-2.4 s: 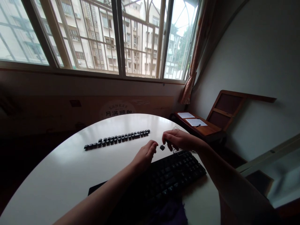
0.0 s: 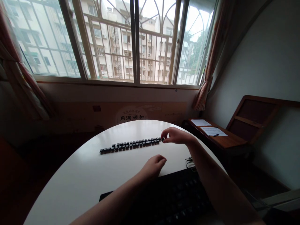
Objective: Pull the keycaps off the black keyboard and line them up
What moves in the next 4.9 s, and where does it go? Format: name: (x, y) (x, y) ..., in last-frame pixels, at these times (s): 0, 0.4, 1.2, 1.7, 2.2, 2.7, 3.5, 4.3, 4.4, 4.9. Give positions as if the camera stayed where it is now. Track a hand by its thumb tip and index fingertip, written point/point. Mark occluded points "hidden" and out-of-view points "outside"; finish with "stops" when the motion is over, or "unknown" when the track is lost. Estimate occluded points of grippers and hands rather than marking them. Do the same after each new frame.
wire keycap puller: hidden hidden hidden (165, 138) (167, 135) (170, 131) (207, 162) (207, 164) (207, 165) (210, 164)
left hand: (165, 160)/(167, 162) (170, 179)/(172, 176) (170, 180)/(172, 177) (170, 180)/(172, 177) (170, 180)/(172, 177) (170, 179)/(172, 177) stops
right hand: (163, 143)/(161, 142) (165, 144)/(163, 143) (162, 144)/(160, 140) (163, 143)/(160, 137) (163, 143)/(160, 136) (167, 122)/(164, 128) (206, 156)/(203, 164) (202, 162)/(204, 171) (202, 163)/(204, 172) (205, 160)/(206, 168)

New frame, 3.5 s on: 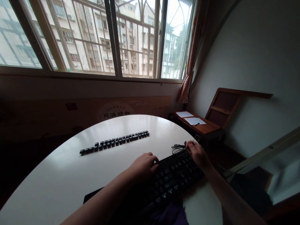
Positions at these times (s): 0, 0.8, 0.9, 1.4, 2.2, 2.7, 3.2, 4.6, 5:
wire keycap puller: (189, 146) (188, 148) (189, 149) (191, 148) (158, 141) (147, 134) (153, 119) hidden hidden
black keycap: hidden hidden hidden hidden (153, 148) (144, 137) (143, 136) (152, 133) (150, 132)
left hand: (158, 166)/(159, 164) (158, 165)/(159, 164) (158, 165)/(159, 164) (158, 165)/(159, 164) (155, 149)/(161, 153) (148, 138)/(148, 144) (144, 135)/(144, 141) (152, 151)/(152, 150) (151, 151)/(152, 150)
right hand: (187, 142)/(185, 149) (185, 147)/(187, 155) (185, 148)/(187, 155) (187, 145)/(188, 152) (152, 140)/(156, 151) (141, 129)/(143, 138) (147, 114)/(136, 112) (151, 133)/(151, 131) (150, 134)/(150, 131)

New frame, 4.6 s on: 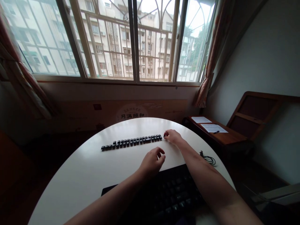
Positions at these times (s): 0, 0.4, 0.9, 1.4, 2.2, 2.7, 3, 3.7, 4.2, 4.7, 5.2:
wire keycap puller: hidden hidden hidden hidden (191, 138) (211, 158) (210, 157) (209, 157) (207, 159) (211, 161) (209, 159)
left hand: (165, 156)/(165, 155) (164, 156)/(164, 155) (164, 155)/(165, 155) (164, 156)/(165, 156) (166, 161)/(167, 163) (166, 162)/(166, 164) (166, 162)/(166, 164) (167, 162)/(166, 165) (168, 163)/(167, 166) (167, 164)/(168, 167) (171, 163)/(169, 168)
right hand: (164, 137)/(165, 135) (163, 137)/(163, 135) (163, 137)/(163, 135) (163, 137)/(163, 135) (187, 126)/(184, 136) (207, 148)/(206, 156) (205, 149)/(206, 158) (204, 152)/(204, 160) (201, 156)/(201, 164) (207, 154)/(208, 163) (206, 150)/(206, 159)

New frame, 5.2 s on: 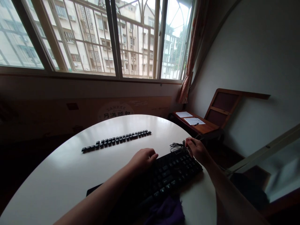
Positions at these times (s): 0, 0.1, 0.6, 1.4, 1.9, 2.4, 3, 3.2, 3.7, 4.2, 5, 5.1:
wire keycap puller: (188, 146) (181, 145) (152, 137) (149, 135) hidden hidden hidden hidden hidden hidden (157, 117) (163, 121)
black keycap: hidden hidden (149, 142) (142, 138) (147, 126) (153, 132) stops
left hand: (157, 154)/(155, 159) (159, 153)/(157, 160) (151, 142)/(153, 150) (148, 137)/(147, 144) (148, 152)/(151, 152) (151, 159)/(154, 161) (153, 160)/(154, 161) (154, 160)/(154, 161) (153, 159)/(154, 161) (154, 160)/(154, 161) (154, 161)/(154, 161) (155, 162)/(154, 162)
right hand: (186, 138)/(187, 146) (178, 140)/(179, 148) (145, 133)/(150, 144) (147, 143)/(141, 141) (147, 129)/(145, 127) (153, 133)/(152, 132) (153, 133)/(152, 131) (152, 133)/(152, 131) (152, 133)/(151, 131) (152, 133)/(150, 132) (155, 113)/(152, 117) (163, 111)/(157, 119)

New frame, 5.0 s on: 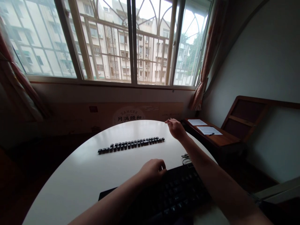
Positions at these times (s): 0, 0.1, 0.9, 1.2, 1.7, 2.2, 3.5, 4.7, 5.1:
wire keycap puller: (171, 125) (177, 130) (211, 158) (210, 156) (209, 156) (209, 159) (215, 162) (172, 149) (171, 146)
black keycap: hidden hidden hidden hidden hidden hidden (212, 170) (163, 156) (161, 153)
right hand: (168, 120)/(165, 124) (178, 119)/(171, 127) (210, 152)/(208, 160) (204, 151)/(205, 159) (205, 152)/(205, 160) (203, 155)/(204, 163) (216, 154)/(213, 161) (168, 145)/(168, 154) (172, 137)/(168, 149)

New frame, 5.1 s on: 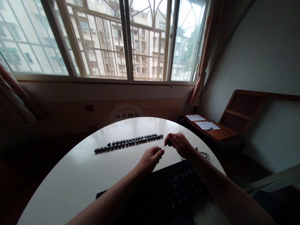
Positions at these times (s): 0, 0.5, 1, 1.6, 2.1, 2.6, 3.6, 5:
wire keycap puller: (169, 143) (168, 145) (165, 149) hidden hidden hidden hidden hidden
black keycap: (159, 150) (160, 149) (160, 149) (162, 149) (169, 133) (165, 134) (164, 135) (172, 138)
left hand: (165, 150)/(163, 155) (162, 147)/(163, 154) (162, 147)/(160, 158) (162, 149)/(163, 156) (166, 172)/(168, 170) (166, 172)/(169, 170) (166, 172)/(169, 170) (144, 169)/(146, 163)
right hand: (170, 133)/(166, 146) (163, 145)/(157, 145) (161, 153)/(156, 151) (165, 151)/(162, 150) (168, 134)/(168, 133) (165, 135)/(165, 134) (164, 135)/(164, 135) (152, 185)/(151, 186)

